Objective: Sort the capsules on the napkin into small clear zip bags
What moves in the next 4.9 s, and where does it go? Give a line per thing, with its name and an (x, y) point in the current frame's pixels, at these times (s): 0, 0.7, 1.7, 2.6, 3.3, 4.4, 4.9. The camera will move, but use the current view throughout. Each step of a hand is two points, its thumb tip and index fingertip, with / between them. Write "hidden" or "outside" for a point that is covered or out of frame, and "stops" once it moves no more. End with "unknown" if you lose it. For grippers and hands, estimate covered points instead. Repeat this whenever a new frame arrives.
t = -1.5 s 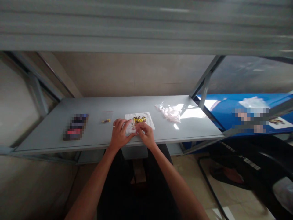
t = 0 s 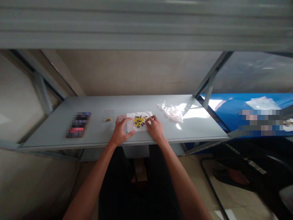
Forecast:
small clear zip bag: (129, 126) (129, 124) (128, 124) (121, 122) (129, 125) stops
left hand: (136, 131)/(133, 119) (135, 128)/(130, 119) (134, 128)/(131, 117) (127, 124)/(122, 115) (136, 131)/(131, 120) stops
right hand: (147, 122)/(145, 120) (136, 122)/(135, 122) (145, 123)/(144, 123) (151, 118)/(148, 116) (137, 121)/(136, 122) (142, 122)/(140, 122) (145, 118)/(142, 117)

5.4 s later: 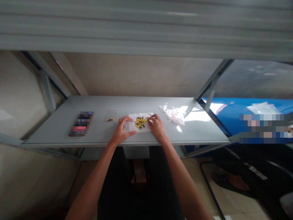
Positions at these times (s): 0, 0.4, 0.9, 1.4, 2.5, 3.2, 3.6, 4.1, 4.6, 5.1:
small clear zip bag: (130, 126) (130, 127) (130, 127) (131, 126) (139, 137) (137, 137) (137, 138) (135, 137) (133, 136) (133, 138)
left hand: (137, 132)/(133, 122) (137, 132)/(133, 121) (137, 131)/(132, 121) (137, 132)/(132, 121) (135, 128)/(134, 130) (134, 128)/(132, 130) (135, 129)/(134, 130) (134, 128)/(132, 131) (133, 127)/(132, 128) (135, 129)/(133, 131)
right hand: (150, 121)/(147, 120) (134, 126)/(131, 127) (148, 122)/(145, 120) (140, 124)/(138, 124) (138, 126)/(138, 129) (136, 128)/(136, 129) (136, 128)/(135, 130) (136, 128)/(135, 129) (137, 127)/(136, 129) (136, 129)/(136, 132)

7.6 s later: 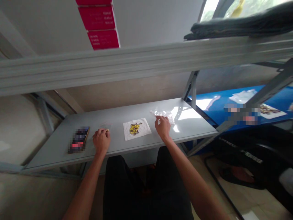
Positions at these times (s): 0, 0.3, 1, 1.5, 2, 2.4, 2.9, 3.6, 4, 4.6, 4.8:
small clear zip bag: hidden (156, 112) (126, 127) (124, 136) (123, 134) (124, 133) (126, 138) (119, 134) (119, 131) (123, 134) (125, 135)
left hand: (108, 133)/(108, 131) (108, 133)/(109, 130) (117, 136)/(112, 126) (128, 138)/(125, 126) (130, 138)/(124, 126) (130, 139)/(126, 127) (131, 141)/(129, 130) (123, 135)/(118, 125) (125, 134)/(119, 123) (128, 138)/(126, 127) (130, 139)/(129, 128)
right hand: (157, 120)/(155, 118) (155, 115)/(153, 111) (127, 126)/(129, 125) (124, 134)/(126, 131) (140, 132)/(139, 130) (137, 131)/(136, 131) (127, 136)/(126, 137) (131, 129)/(127, 127) (138, 133)/(136, 133) (136, 131)/(134, 131) (129, 133)/(128, 133)

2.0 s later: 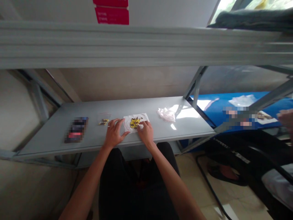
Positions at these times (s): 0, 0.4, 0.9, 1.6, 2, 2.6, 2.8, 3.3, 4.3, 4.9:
left hand: (130, 131)/(126, 119) (131, 132)/(127, 119) (132, 135)/(130, 123) (125, 128)/(119, 117) (126, 127)/(121, 115) (129, 131)/(127, 119) (130, 132)/(130, 121) (127, 129)/(126, 119) (133, 130)/(132, 121) (132, 130)/(130, 119)
right hand: (141, 126)/(140, 124) (139, 125)/(137, 125) (128, 129)/(127, 130) (133, 123)/(129, 120) (139, 127)/(137, 127) (137, 124)/(135, 124) (130, 126)/(129, 126) (142, 121)/(139, 120) (137, 122)/(134, 122) (143, 118)/(140, 116)

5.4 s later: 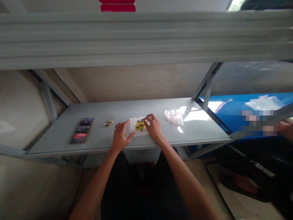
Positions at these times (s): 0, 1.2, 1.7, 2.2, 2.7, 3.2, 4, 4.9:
small clear zip bag: (131, 126) (130, 127) (130, 128) (128, 129) (129, 128) (130, 127) (134, 136) (141, 137)
left hand: (134, 132)/(130, 121) (134, 132)/(130, 121) (134, 132)/(130, 122) (135, 133)/(132, 123) (134, 132)/(131, 122) (134, 132)/(131, 123) (133, 131)/(132, 124) (137, 129)/(137, 130)
right hand: (144, 121)/(142, 121) (147, 126)/(144, 125) (146, 125)/(145, 125) (132, 128)/(130, 128) (150, 124)/(146, 122) (146, 125)/(145, 125) (135, 127)/(135, 131) (140, 128)/(140, 128)

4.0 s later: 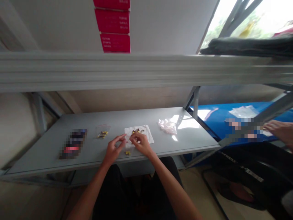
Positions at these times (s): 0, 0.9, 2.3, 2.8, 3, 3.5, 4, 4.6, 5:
small clear zip bag: (128, 146) (135, 147) (132, 149) (131, 149) (130, 148) (134, 148) (135, 148) (103, 130) (103, 130)
left hand: (127, 141)/(126, 134) (132, 139)/(132, 140) (132, 140)/(131, 141) (130, 139)/(129, 141) (130, 139)/(129, 139) (131, 140)/(131, 140) (131, 139)/(132, 139) (99, 123)/(98, 123) (112, 134)/(110, 126)
right hand: (129, 137)/(130, 141) (134, 138)/(135, 138) (133, 141)/(132, 141) (133, 139)/(132, 141) (135, 138)/(134, 141) (136, 138)/(135, 141) (135, 138)/(135, 143) (137, 135)/(136, 140) (137, 135)/(136, 140)

